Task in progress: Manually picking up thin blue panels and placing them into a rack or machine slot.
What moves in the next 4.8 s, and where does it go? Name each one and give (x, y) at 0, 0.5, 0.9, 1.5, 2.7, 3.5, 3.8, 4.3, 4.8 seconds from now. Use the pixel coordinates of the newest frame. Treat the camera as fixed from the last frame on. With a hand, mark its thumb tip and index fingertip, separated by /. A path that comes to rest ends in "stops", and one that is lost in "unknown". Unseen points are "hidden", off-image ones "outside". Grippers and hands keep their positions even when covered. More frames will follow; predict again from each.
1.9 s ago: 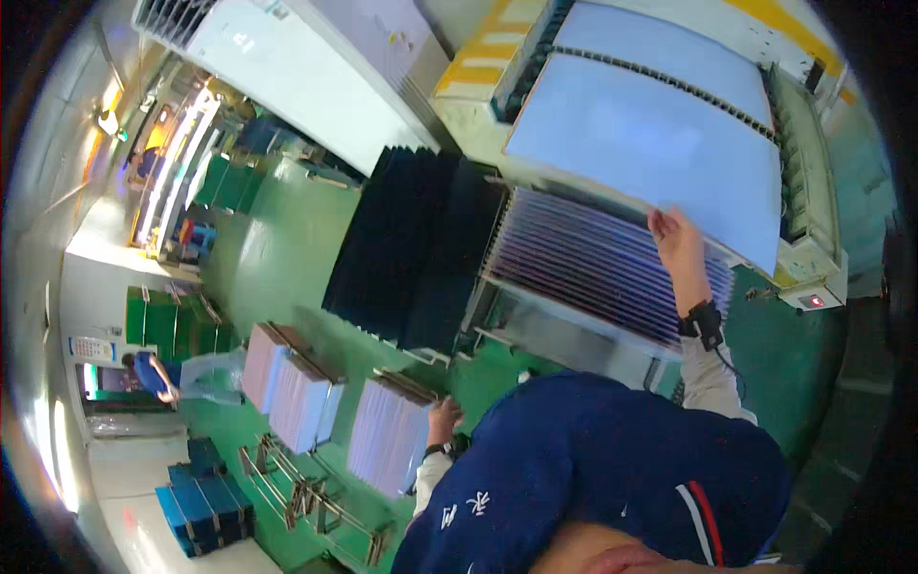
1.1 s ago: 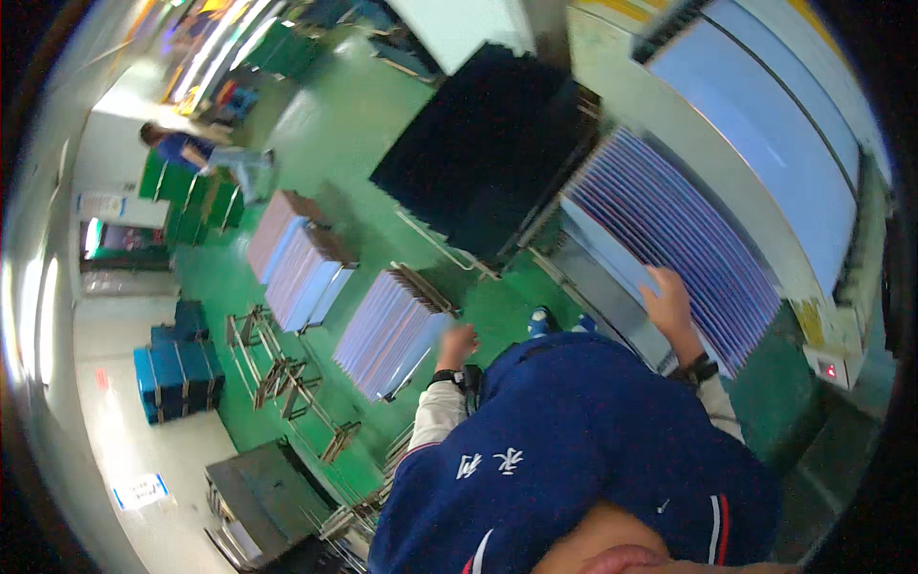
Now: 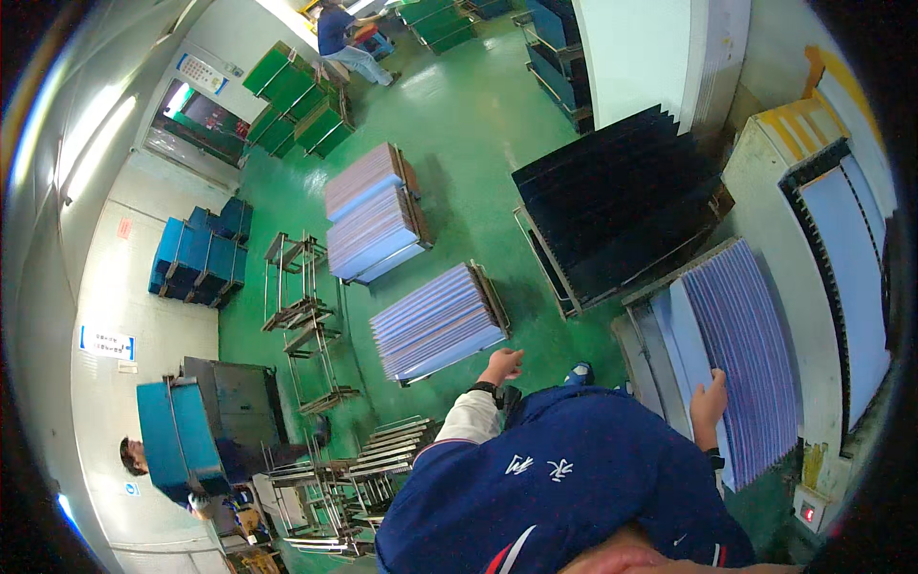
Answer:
thin light blue panel: (688, 359) (693, 347) (730, 362) (840, 321) (825, 325) (837, 317) (838, 302) (849, 297) (855, 297)
left hand: (522, 352)/(520, 355) (521, 348)/(519, 350) (532, 341)/(531, 345) (553, 339)/(548, 342) (550, 344)/(548, 348) (565, 336)/(561, 339) (560, 343)/(558, 347) (550, 356)/(547, 357) (548, 341)/(547, 341)
right hand: (703, 387)/(715, 373) (714, 380)/(718, 379) (773, 386)/(781, 381) (824, 465)/(837, 461) (804, 398)/(802, 385) (816, 375)/(811, 363) (819, 360)/(814, 349) (828, 343)/(819, 337) (833, 340)/(823, 333)

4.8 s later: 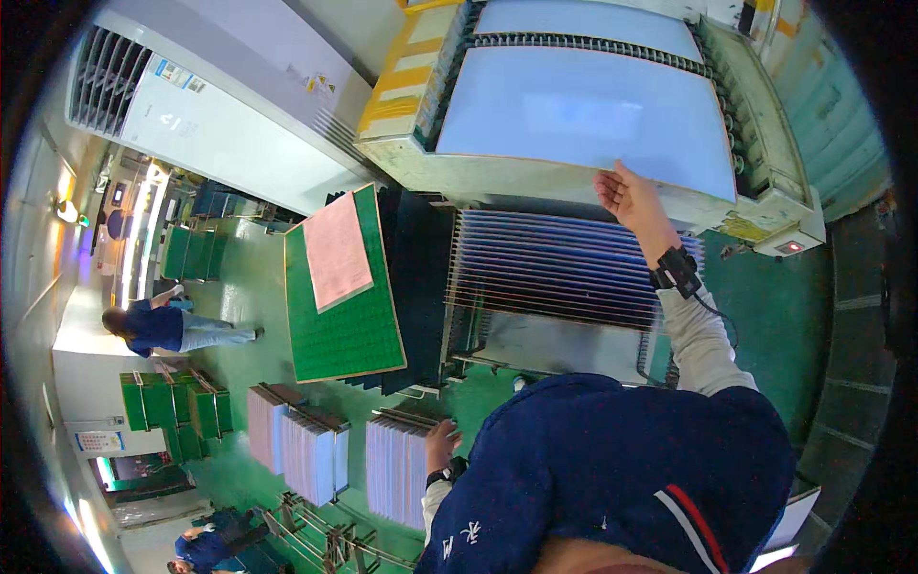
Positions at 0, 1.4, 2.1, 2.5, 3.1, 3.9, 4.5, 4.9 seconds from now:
thin light blue panel: (588, 112) (575, 29) stops
thin light blue panel: hidden (530, 327) (527, 328) (529, 326) (502, 320) (525, 207) (569, 187) (568, 150)
left hand: (446, 424)/(449, 423) (450, 435)/(455, 435) (441, 441)/(447, 442) (444, 441)/(448, 442) (434, 420)/(441, 423) (446, 403)/(451, 407) (452, 423)/(454, 423) (448, 422)/(453, 423)
right hand: (619, 163)/(604, 172) (572, 329)/(569, 312) (569, 312)/(568, 296) (570, 299)/(574, 289) (553, 292)/(555, 286) (669, 183)/(671, 166) (638, 227)/(635, 223) (618, 190)/(603, 203)

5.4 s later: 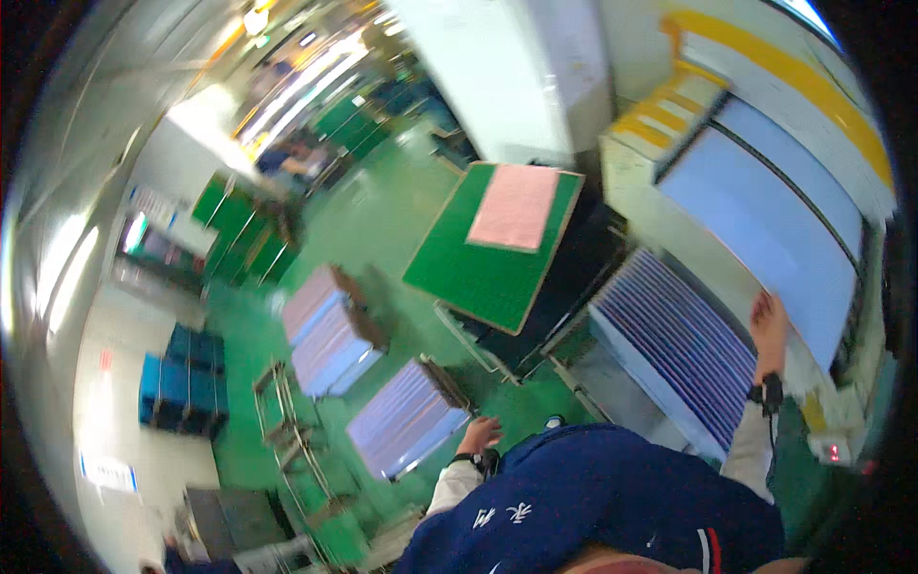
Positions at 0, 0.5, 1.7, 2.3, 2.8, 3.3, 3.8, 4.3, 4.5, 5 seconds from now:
thin light blue panel: (770, 237) (798, 174) stops
thin light blue panel: hidden (646, 371) (631, 368) (634, 372) (689, 344) (737, 275) (773, 294) (781, 262) (784, 256) (776, 255)
left hand: (495, 419)/(497, 421) (506, 415)/(508, 419) (480, 423)/(482, 428) (474, 427)/(476, 433) (489, 418)/(489, 422) (494, 411)/(496, 414) (497, 406)/(497, 409) (499, 416)/(498, 415) (499, 419)/(497, 418) (493, 423)/(494, 426)
right hand: (773, 294)/(764, 293) (674, 364)/(674, 361) (663, 381)/(667, 369) (669, 377)/(676, 369) (752, 357)/(765, 340) (776, 377)/(781, 359) (766, 360)/(762, 357) (769, 321)/(762, 319) (771, 315)/(762, 316) (774, 305)/(765, 306)

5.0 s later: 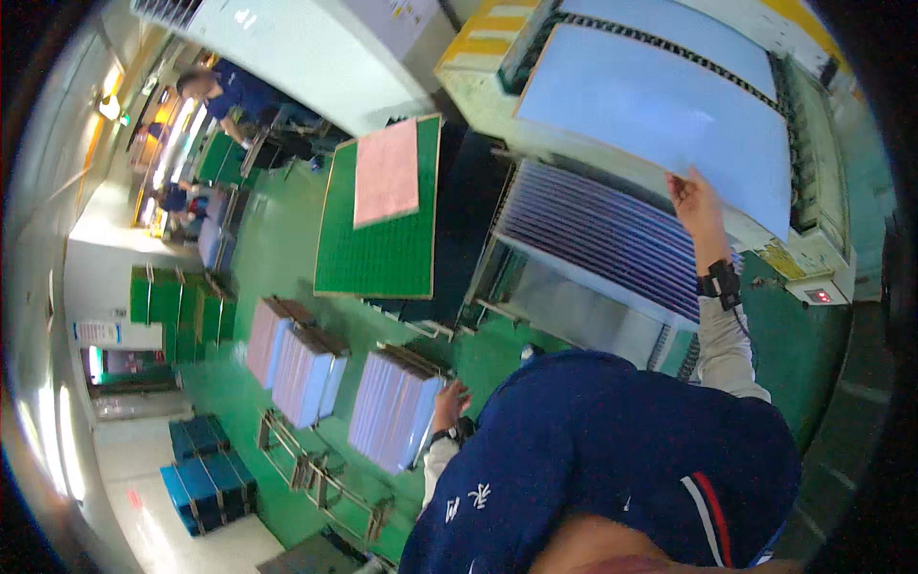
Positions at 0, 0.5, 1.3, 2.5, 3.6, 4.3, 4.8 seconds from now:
thin light blue panel: (668, 118) (685, 39) stops
thin light blue panel: hidden (573, 281) (573, 281) (575, 270) (656, 156) (671, 133) (672, 123)
left hand: (458, 382)/(461, 385) (460, 383)/(465, 383) (453, 388)/(458, 388) (443, 394)/(449, 395) (453, 382)/(457, 383) (455, 377)/(457, 381) (459, 383)/(459, 384)
right hand: (693, 168)/(683, 173) (613, 262)/(611, 255) (603, 289)/(603, 273) (641, 250)/(650, 237) (688, 227)/(681, 226) (682, 201)/(669, 203) (684, 190)/(673, 192)

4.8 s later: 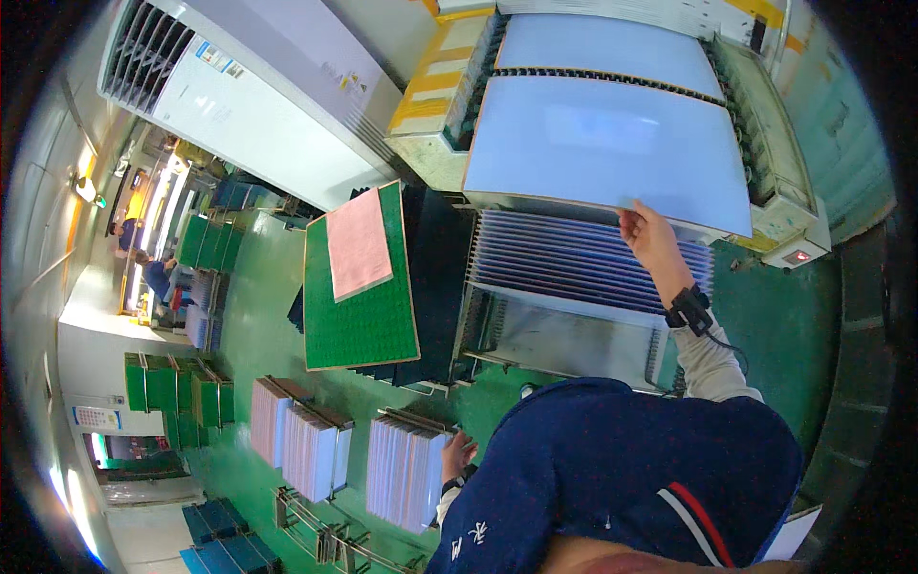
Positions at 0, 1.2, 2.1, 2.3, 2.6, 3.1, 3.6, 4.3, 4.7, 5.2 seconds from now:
thin light blue panel: (610, 143) (609, 50) stops
thin light blue panel: hidden (544, 311) (551, 304) (555, 305) (569, 259) (606, 192) (614, 196) (615, 174) (614, 160) (617, 147)
left hand: (463, 434)/(463, 435) (458, 441)/(464, 442) (450, 451)/(455, 450) (452, 447)/(456, 447) (454, 435)/(459, 436) (457, 419)/(462, 418) stops
right hand: (639, 202)/(629, 207) (575, 313)/(573, 296) (584, 295)/(591, 292) (586, 285)/(595, 280) (643, 235)/(650, 220) (700, 262)/(702, 239) (665, 260)/(661, 258) (649, 236)/(640, 240) (645, 220)/(637, 223) (651, 205)/(642, 206)

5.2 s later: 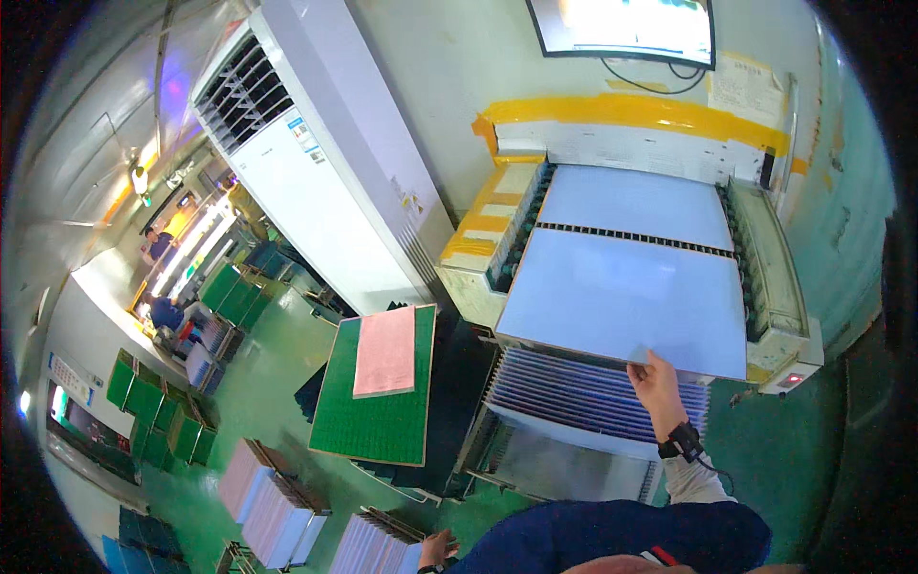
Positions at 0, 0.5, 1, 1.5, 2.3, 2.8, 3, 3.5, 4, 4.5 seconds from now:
thin light blue panel: (628, 297) (631, 289) (623, 269) (633, 272) (536, 285) hidden hidden hidden hidden hidden
metal rack of dark teal panels: (310, 393) (310, 393) (310, 393) (310, 393) (310, 393) (310, 393) (310, 393) (310, 393) (321, 399) (357, 412)
left hand: (448, 533)/(450, 534) (447, 534)/(448, 537) (445, 538)/(452, 537) (457, 558)/(452, 555) (383, 525)/(387, 529) (343, 468)/(343, 472) (348, 453)/(343, 454) (364, 442)/(356, 440) (374, 436)/(372, 440) (426, 450)/(427, 447)
right hand: (653, 347)/(645, 349) (654, 335)/(651, 340) (652, 321)/(644, 330) (642, 320)/(633, 324) (469, 276)/(478, 259) (483, 253)/(493, 228) (492, 248)/(508, 232) (468, 256)/(488, 241) (462, 259)/(481, 247) (456, 257)/(476, 255)

